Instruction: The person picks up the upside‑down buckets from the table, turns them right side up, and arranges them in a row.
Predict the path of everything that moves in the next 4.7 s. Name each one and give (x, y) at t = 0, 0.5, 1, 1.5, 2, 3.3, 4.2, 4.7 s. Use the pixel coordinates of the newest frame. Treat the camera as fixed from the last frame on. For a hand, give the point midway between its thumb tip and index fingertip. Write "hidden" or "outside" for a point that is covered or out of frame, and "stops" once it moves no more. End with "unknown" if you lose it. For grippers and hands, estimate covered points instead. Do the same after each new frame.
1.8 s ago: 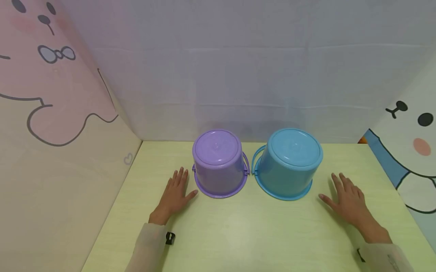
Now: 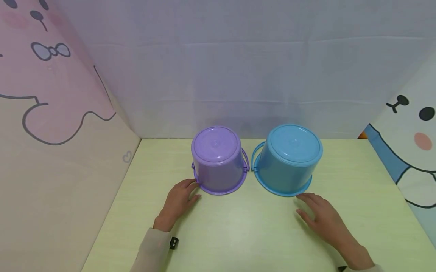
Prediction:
right hand: (295, 204) (276, 201) (259, 197) (243, 195) (237, 194) stops

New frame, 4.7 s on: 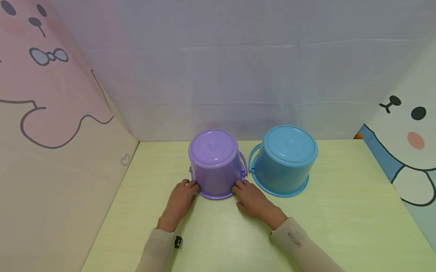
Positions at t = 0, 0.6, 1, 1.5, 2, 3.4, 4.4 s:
right hand: (235, 197) (235, 192) (234, 190) (235, 191) (234, 190) (235, 188) (236, 186)

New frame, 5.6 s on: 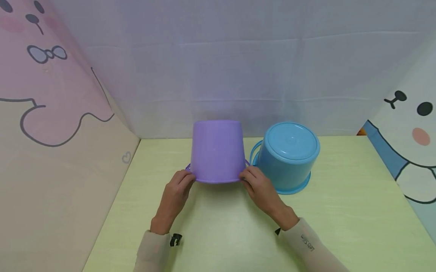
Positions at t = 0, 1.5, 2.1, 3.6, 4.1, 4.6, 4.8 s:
left hand: (193, 181) (191, 172) (190, 170) (189, 169) stops
right hand: (240, 181) (239, 175) (239, 173) (249, 179) (245, 183) stops

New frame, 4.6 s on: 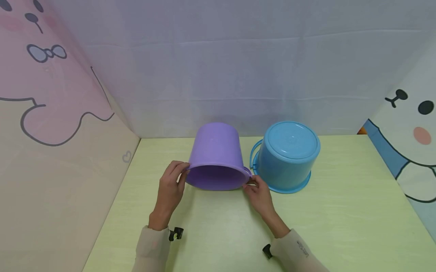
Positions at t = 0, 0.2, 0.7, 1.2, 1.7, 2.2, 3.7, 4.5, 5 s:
right hand: (243, 183) (243, 183) (243, 182) (244, 180) (245, 177) (245, 178) (247, 173) stops

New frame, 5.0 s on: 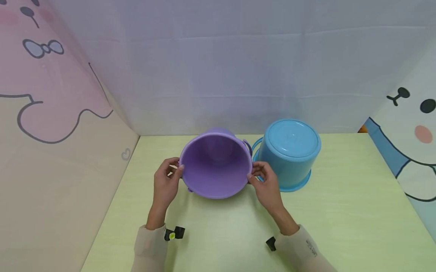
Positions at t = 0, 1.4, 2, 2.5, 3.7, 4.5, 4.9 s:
purple plastic bucket: (216, 162) (215, 159) (215, 157) (214, 155) (211, 151) (211, 148) (212, 148)
left hand: (181, 164) (180, 162) (180, 160) (179, 158) (178, 150) (179, 146) (179, 145)
right hand: (248, 170) (247, 163) (247, 160) (246, 156) (242, 145) (241, 140) (241, 139)

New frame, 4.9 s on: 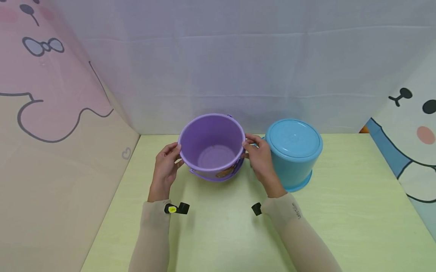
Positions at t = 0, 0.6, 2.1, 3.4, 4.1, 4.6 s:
left hand: (180, 145) (180, 143) (187, 169) (238, 193) (251, 188) (258, 184)
right hand: (242, 139) (241, 137) (252, 164) (289, 184) (301, 185) (303, 187)

